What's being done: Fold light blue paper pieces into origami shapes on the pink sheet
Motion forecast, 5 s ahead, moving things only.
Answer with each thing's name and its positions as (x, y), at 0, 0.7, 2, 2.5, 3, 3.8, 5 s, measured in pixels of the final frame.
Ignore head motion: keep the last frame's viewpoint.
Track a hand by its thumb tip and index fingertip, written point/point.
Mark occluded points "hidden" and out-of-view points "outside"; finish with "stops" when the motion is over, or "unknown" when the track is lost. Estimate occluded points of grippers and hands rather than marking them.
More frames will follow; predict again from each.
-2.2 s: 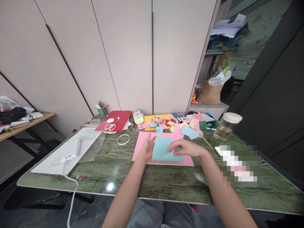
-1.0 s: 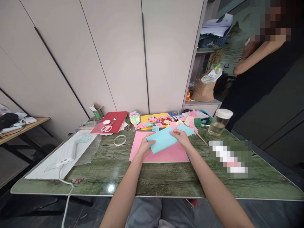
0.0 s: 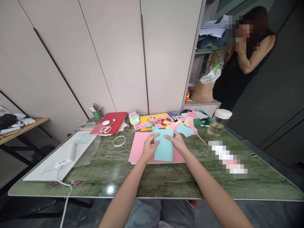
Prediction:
right hand: (166, 136)/(166, 132) (167, 136)/(167, 132) (172, 132)/(174, 132) (172, 132)/(172, 132) (171, 133)/(171, 133) (171, 133)/(171, 135) (173, 131)/(173, 133)

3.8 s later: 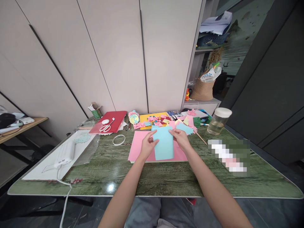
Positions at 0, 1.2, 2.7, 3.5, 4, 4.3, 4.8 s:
light blue paper sheet: (164, 143) (164, 143) (163, 119) (162, 119) (167, 124) (166, 123) (163, 121)
left hand: (159, 140)/(156, 130) (159, 140)/(156, 130) (155, 120)/(153, 107) (154, 119)/(151, 106) (159, 124)/(158, 111) (158, 122)/(155, 109) (156, 121)/(155, 109)
right hand: (171, 132)/(170, 133) (173, 130)/(172, 131) (174, 105)/(180, 110) (173, 105)/(174, 107) (180, 101)/(180, 106) (179, 101)/(179, 106) (173, 107)/(180, 112)

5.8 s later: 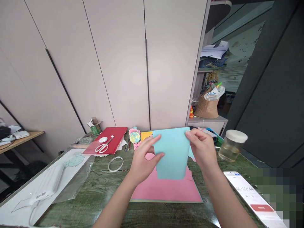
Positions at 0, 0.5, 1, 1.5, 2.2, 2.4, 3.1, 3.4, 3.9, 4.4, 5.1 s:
light blue paper sheet: (171, 153) (169, 150) (169, 150) (167, 150) (166, 149) (166, 149) (172, 156) (172, 156) (171, 155) stops
left hand: (162, 153)/(160, 136) (160, 152)/(157, 135) (159, 151)/(156, 134) (157, 148)/(154, 132) (156, 148)/(152, 132) (156, 148)/(152, 132) (161, 154)/(159, 136) stops
right hand: (186, 133)/(188, 140) (183, 135)/(183, 138) (181, 135)/(181, 137) (179, 135)/(180, 139) (179, 135)/(180, 139) (179, 136)/(180, 140) (187, 133)/(190, 142) (186, 133)/(189, 142) stops

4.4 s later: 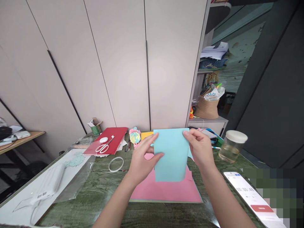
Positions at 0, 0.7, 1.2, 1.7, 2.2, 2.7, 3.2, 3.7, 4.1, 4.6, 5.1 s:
right hand: (184, 133)/(187, 140) (184, 133)/(187, 141) (181, 137)/(179, 137) (178, 140)/(177, 139) stops

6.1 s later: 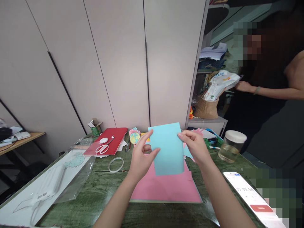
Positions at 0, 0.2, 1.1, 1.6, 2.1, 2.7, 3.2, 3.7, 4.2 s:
light blue paper sheet: (167, 149) (168, 150) (163, 146) (161, 144) (161, 142) (159, 141) (159, 141) (157, 140) (157, 138)
left hand: (158, 148)/(152, 132) (158, 148)/(151, 130) (153, 145)/(149, 130) (154, 148)/(149, 129) (154, 148)/(149, 128) (152, 147)/(147, 128) (153, 147)/(146, 127) (152, 146)/(145, 126) (152, 144)/(146, 126)
right hand: (180, 134)/(183, 142) (178, 134)/(180, 141) (174, 137)/(174, 141) (173, 139)/(175, 142) (173, 139)/(175, 143) (173, 140)/(174, 143) (172, 141)/(175, 145) (171, 142)/(174, 146) (171, 142)/(174, 148)

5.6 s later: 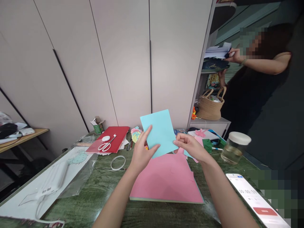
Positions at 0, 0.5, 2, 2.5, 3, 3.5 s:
light blue paper sheet: (159, 134) (157, 132) (163, 156) (163, 160) (164, 159) (167, 158)
left hand: (158, 144)/(151, 126) (157, 143)/(149, 125) (158, 147)/(157, 148) (162, 149)/(164, 150) (158, 146)/(159, 149) (158, 144)/(157, 146)
right hand: (175, 141)/(178, 145) (176, 142)/(177, 145) (170, 145)/(167, 147) (169, 148)/(167, 150) (184, 144)/(182, 147) (177, 143)/(174, 143)

